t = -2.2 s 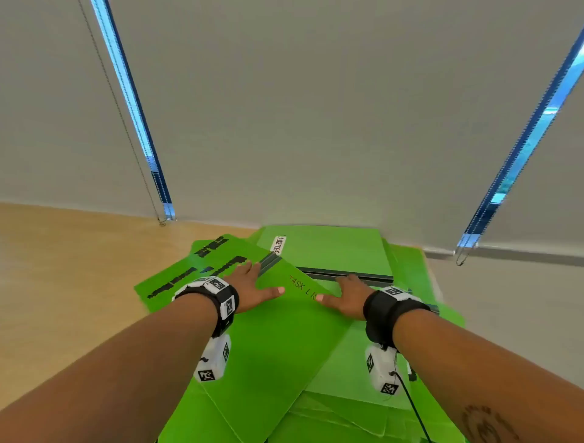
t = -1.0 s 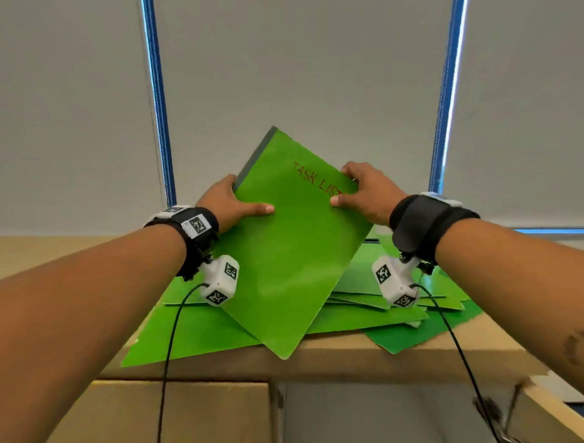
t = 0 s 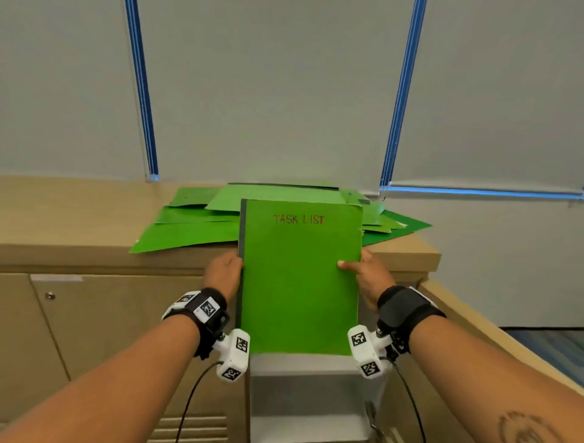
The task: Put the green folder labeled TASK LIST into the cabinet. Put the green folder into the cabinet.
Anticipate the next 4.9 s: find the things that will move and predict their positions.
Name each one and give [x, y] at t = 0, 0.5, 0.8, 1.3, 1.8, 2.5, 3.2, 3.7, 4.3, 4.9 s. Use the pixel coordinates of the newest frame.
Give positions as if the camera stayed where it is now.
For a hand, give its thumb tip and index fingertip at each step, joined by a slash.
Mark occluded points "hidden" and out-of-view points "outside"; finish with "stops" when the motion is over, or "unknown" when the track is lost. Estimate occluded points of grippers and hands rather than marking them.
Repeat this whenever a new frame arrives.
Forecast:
green folder labeled TASK LIST: [300, 277] [307, 320] [308, 311] [287, 311] [288, 307] [293, 283] stops
light green folder with black spine: [278, 195] [278, 195] [278, 195] [278, 195] [278, 195] [278, 195] [278, 195] [277, 207] [271, 199] [296, 152]
left hand: [241, 259]/[243, 272] [260, 331]/[259, 334] [307, 367]/[289, 323] [283, 386]/[293, 353] [282, 376]/[292, 353] [300, 324]/[288, 312] [297, 232]/[282, 221] [288, 227]/[280, 208] [303, 190]/[296, 201] [232, 138]/[209, 120]
right hand: [339, 267]/[338, 251] [339, 335]/[337, 323] [337, 331]/[345, 323] [317, 342]/[317, 332] [307, 348]/[315, 333] [292, 312]/[296, 307] [298, 222]/[297, 224] [313, 209]/[317, 212] [311, 177]/[313, 189] [340, 155]/[343, 138]

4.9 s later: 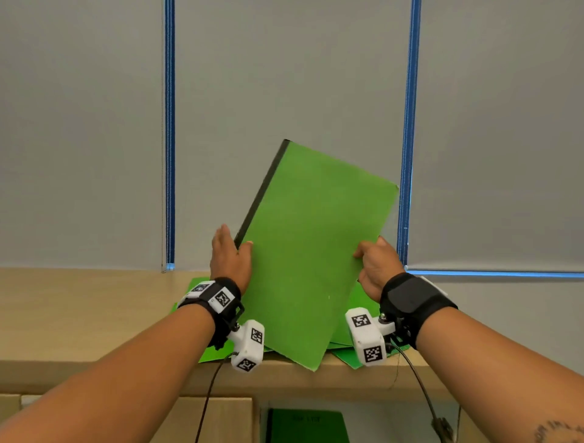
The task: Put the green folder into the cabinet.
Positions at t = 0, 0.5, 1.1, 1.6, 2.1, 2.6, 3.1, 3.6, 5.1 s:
light green folder with black spine: [308, 247] [311, 213] [315, 378] outside outside outside outside outside outside
left hand: [246, 242]/[225, 225] [243, 227]/[241, 236] [248, 408]/[256, 416] outside outside outside outside outside [273, 326]/[278, 304]
right hand: [353, 257]/[354, 241] [355, 217]/[366, 216] [366, 401]/[363, 391] outside outside outside/[353, 439] outside outside [319, 312]/[321, 315]

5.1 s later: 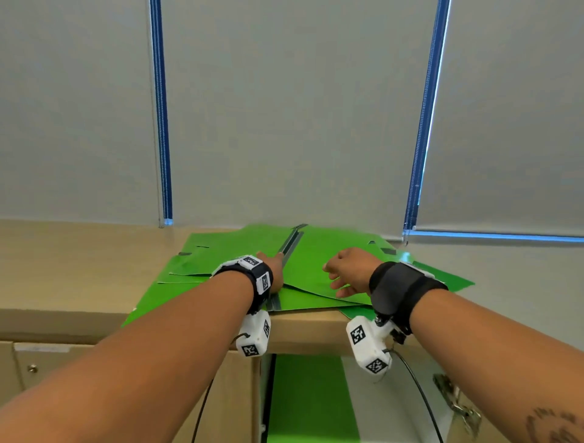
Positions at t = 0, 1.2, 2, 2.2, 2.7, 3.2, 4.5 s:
green folder with grey spine: [319, 260] [330, 191] [338, 231] [335, 229] [332, 320] [336, 435] [311, 408]
left hand: [275, 280]/[280, 259] [264, 175]/[287, 148] [276, 220]/[278, 218] [267, 230]/[271, 228] [264, 335]/[270, 329] [284, 434]/[282, 427] outside/[310, 427]
right hand: [325, 267]/[327, 270] [342, 213]/[339, 235] [382, 250]/[386, 229] [390, 261]/[386, 247] [394, 361]/[384, 338] outside [344, 421]/[352, 406]

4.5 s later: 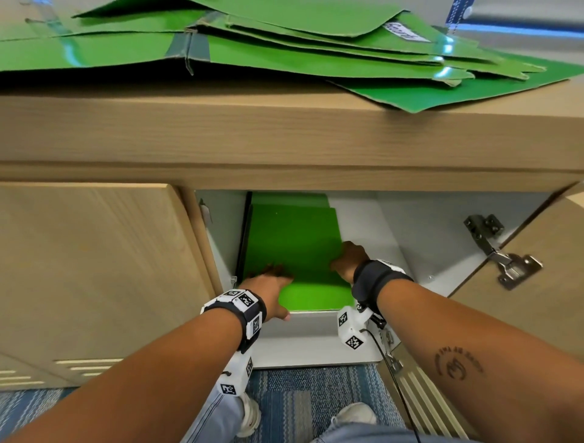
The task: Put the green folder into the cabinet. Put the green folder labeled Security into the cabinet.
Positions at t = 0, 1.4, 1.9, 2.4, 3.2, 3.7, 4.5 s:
green folder with grey spine: [292, 14] [292, 14] [292, 14] [265, 10] outside outside [325, 187]
left hand: [289, 316]/[292, 274] [288, 38]/[273, 59] [253, 78]/[237, 38] [258, 86]/[238, 59] outside unknown
right hand: [331, 267]/[341, 252] outside/[303, 9] outside outside outside outside [440, 230]/[416, 192]

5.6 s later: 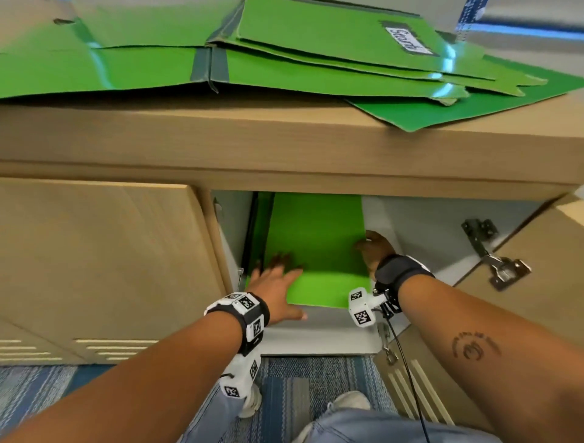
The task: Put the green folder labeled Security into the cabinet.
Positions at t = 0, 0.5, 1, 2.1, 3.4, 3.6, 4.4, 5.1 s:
green folder with grey spine: [315, 248] [297, 253] [297, 254] hidden hidden hidden hidden hidden
green folder labeled Security: [333, 37] [333, 37] [333, 37] [324, 46] outside outside outside [321, 253]
left hand: [305, 314]/[301, 267] [276, 302]/[289, 270] [295, 288]/[293, 253] [304, 63]/[272, 20] outside unknown
right hand: [353, 251]/[351, 240] [339, 254]/[336, 245] [336, 245]/[340, 237] outside outside outside outside [372, 283]/[370, 263]

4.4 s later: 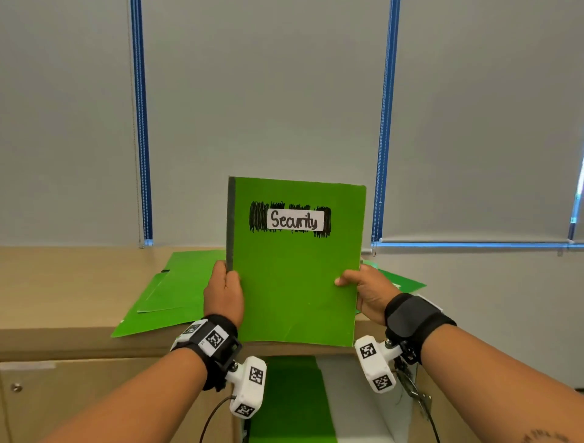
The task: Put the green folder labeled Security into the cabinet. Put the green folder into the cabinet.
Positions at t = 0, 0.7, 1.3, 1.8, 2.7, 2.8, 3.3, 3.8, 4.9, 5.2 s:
green folder labeled Security: [296, 261] [302, 399] [304, 400] [289, 395] stops
green folder with grey spine: hidden [294, 274] [294, 274] [294, 274] [294, 274] [294, 274] [294, 274] [295, 275] [298, 238] [296, 227]
left hand: [232, 275]/[231, 281] [247, 415]/[243, 404] [288, 428]/[259, 398] outside/[295, 427] [304, 406]/[293, 386] [299, 395]/[291, 383] [294, 332]/[290, 332] [268, 309]/[261, 286] [262, 234]/[269, 215] [237, 244]/[229, 218]
right hand: [331, 284]/[334, 273] [338, 419]/[337, 405] [331, 420]/[336, 408] [318, 413]/[324, 406] [303, 389]/[302, 373] [299, 379]/[296, 372] [294, 322]/[291, 324] [317, 286]/[331, 287] [306, 261]/[326, 267] [311, 253]/[313, 256]

